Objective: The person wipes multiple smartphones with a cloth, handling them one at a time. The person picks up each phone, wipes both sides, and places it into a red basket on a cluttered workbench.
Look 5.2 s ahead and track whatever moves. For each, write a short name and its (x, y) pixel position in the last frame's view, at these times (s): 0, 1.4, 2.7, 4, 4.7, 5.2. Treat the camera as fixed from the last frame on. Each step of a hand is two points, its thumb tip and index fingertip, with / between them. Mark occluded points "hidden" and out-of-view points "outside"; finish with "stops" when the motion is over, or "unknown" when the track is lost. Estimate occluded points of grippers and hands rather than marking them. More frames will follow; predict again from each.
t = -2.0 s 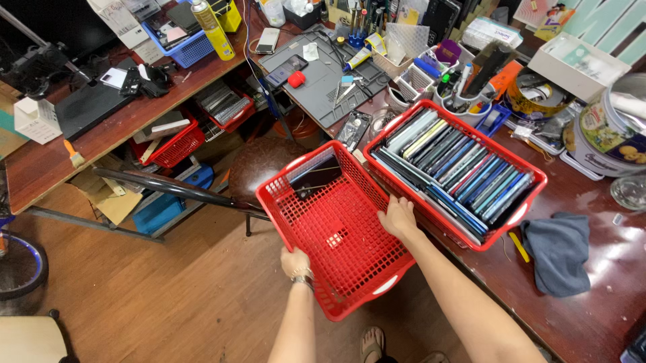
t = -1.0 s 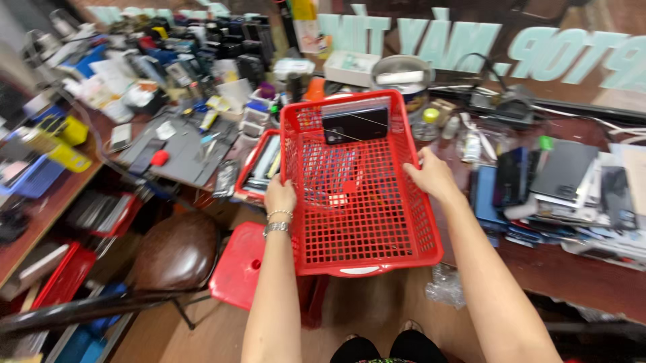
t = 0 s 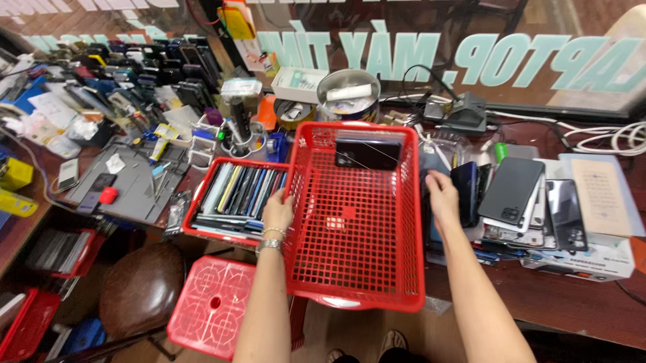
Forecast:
gray cloth: (434, 166) (359, 202) (383, 174) (591, 182) (530, 148) (489, 142)
dark gray phone: (511, 190) (511, 190) (511, 190) (521, 189) (492, 167) (449, 163)
left hand: (291, 197)/(287, 191) (341, 184)/(356, 191) (361, 167)/(351, 157) (502, 203)/(472, 189) (459, 171)/(466, 162) (427, 167)/(421, 168)
right hand: (429, 178)/(429, 172) (373, 200)/(379, 211) (386, 194)/(390, 170) (615, 185)/(628, 175) (526, 150)/(552, 134) (480, 148)/(516, 138)

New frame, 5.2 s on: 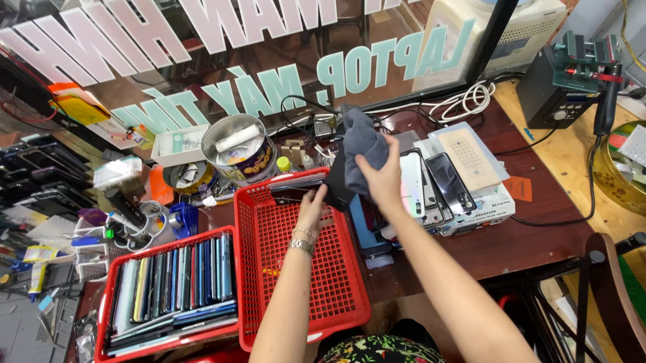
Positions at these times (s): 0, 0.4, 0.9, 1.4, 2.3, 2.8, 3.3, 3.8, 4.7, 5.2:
gray cloth: (363, 149) (344, 158) (327, 177) (354, 192) (359, 201) (359, 201) (351, 195) (429, 145) (386, 137) (388, 150)
dark gray phone: (339, 184) (306, 173) (306, 175) (286, 214) (278, 180) (283, 178) (293, 185) (297, 190) stops
white phone: (411, 186) (411, 186) (411, 186) (411, 186) (411, 186) (411, 186) (411, 186) (399, 191) (370, 187) (341, 166)
left hand: (327, 189)/(324, 190) (302, 186)/(292, 176) (314, 178)/(315, 174) (269, 209)/(270, 205) (281, 202)/(266, 197) (287, 198)/(269, 194) (317, 194)/(302, 184) (398, 190)/(379, 185) (367, 188)/(373, 166) (323, 165)/(327, 158)
right hand: (357, 160)/(380, 140) (340, 179)/(357, 154) (336, 185)/(343, 156) (343, 216)/(345, 198) (312, 186)/(308, 178) (308, 193)/(310, 173) (361, 217)/(351, 197) (437, 159)/(449, 152) (377, 162)/(386, 142) (384, 161)/(395, 144)

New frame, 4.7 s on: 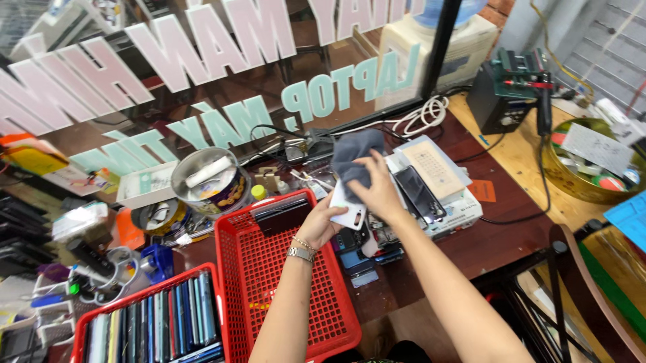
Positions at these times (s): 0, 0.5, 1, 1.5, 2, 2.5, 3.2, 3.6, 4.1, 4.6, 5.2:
gray cloth: (356, 156) (360, 168) (343, 186) (326, 206) (341, 206) (336, 215) (336, 215) (336, 215) (336, 215) (336, 215) (337, 197)
white phone: (347, 206) (317, 187) (319, 197) (307, 201) (272, 223) (276, 236) (271, 219) stops
phone frame with orange ribbon cables: hidden hidden hidden (381, 193) (381, 193) (381, 193) (381, 193) (381, 193) (379, 188) (336, 201) (304, 223)
left hand: (344, 208)/(348, 186) (299, 189)/(303, 182) (308, 199)/(318, 184) (293, 184)/(313, 181) (239, 202)/(263, 199) (243, 229)/(260, 232) (269, 237)/(252, 223) (300, 195)/(297, 186) (375, 192)/(367, 190) (312, 191)/(328, 186) (305, 213)/(306, 206)
right hand: (351, 181)/(357, 161) (357, 179)/(366, 162) (345, 191)/(342, 169) (321, 207)/(314, 186) (338, 240)/(338, 214) (295, 237)/(288, 231) (290, 208)/(285, 201) (319, 183)/(323, 177) (395, 194)/(399, 184) (357, 195)/(356, 189) (348, 198)/(345, 182)

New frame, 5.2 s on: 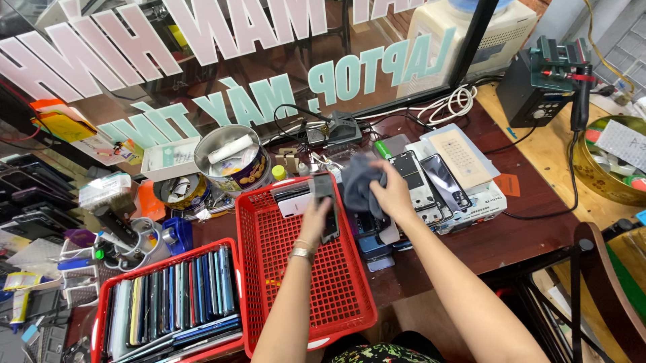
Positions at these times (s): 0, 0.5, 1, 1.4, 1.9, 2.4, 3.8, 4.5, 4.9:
gray cloth: (361, 184) (359, 180) (324, 190) (362, 191) (371, 205) (371, 205) (356, 188) (393, 184) (393, 184)
phone frame with orange ribbon cables: (325, 207) (347, 209) (295, 190) (315, 204) (288, 228) (267, 220) (251, 227) stops
iridescent pink-gold phone: (412, 179) (412, 179) (412, 179) (412, 179) (412, 179) (412, 179) (412, 179) (404, 171) (400, 166)
left hand: (328, 197)/(328, 190) (337, 190)/(346, 186) (288, 190)/(315, 180) (302, 192)/(316, 190) (287, 228)/(287, 224) (266, 229)/(265, 217) (345, 193)/(345, 186) (399, 181)/(391, 175) (393, 169)/(395, 179)
right hand: (373, 185)/(371, 168) (367, 180)/(364, 160) (346, 216)/(333, 200) (364, 221)/(355, 201) (301, 249)/(294, 234) (267, 242)/(265, 227) (355, 198)/(355, 181) (415, 185)/(423, 172) (400, 182)/(404, 172)

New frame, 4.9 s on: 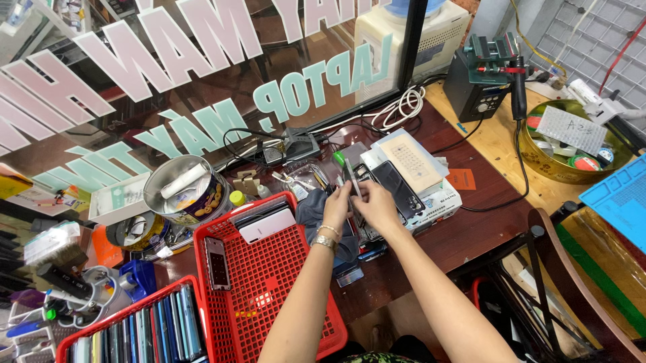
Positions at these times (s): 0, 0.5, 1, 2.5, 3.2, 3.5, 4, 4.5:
gray cloth: (317, 217) (317, 217) (282, 218) (310, 223) (307, 228) stops
iridescent pink-gold phone: (352, 182) (301, 203) (285, 228) (277, 222) (258, 233) (252, 225) (250, 217) (258, 225)
left hand: (347, 184)/(352, 193) (293, 205)/(298, 195) (259, 216)/(288, 210) (272, 221)/(273, 213) (244, 249)/(241, 244) (237, 242)/(231, 237) (239, 229)/(221, 217) (347, 201)/(348, 193)
right hand: (353, 199)/(356, 187) (331, 209)/(332, 193) (312, 217)/(313, 198) (312, 260)/(312, 229) (273, 223)/(272, 217) (274, 217)/(269, 213) (267, 215)/(271, 202) (368, 190)/(374, 185)

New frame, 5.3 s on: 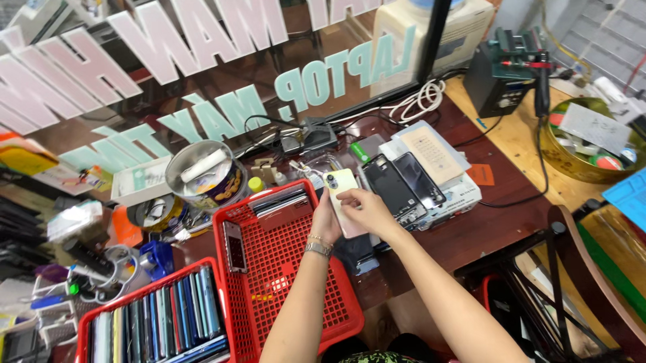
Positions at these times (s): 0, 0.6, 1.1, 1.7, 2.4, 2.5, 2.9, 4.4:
gray cloth: (353, 250) (338, 209) (350, 165) (334, 204) (342, 220) (342, 211) (342, 211) (358, 178)
pale yellow phone: (347, 202) (294, 215) (334, 218) (298, 199) (292, 234) (293, 236) (274, 219) (281, 216)
left hand: (325, 187)/(345, 185) (266, 205)/(289, 195) (339, 210)/(340, 202) (280, 195)/(295, 184) (288, 247)/(287, 235) (287, 246)/(292, 232) (255, 230)/(254, 226) (324, 195)/(323, 191)
right hand: (343, 208)/(339, 198) (339, 218)/(343, 199) (346, 183)/(353, 160) (333, 223)/(338, 199) (318, 231)/(313, 212) (302, 228)/(293, 214) (295, 208)/(293, 205) (367, 170)/(371, 147)

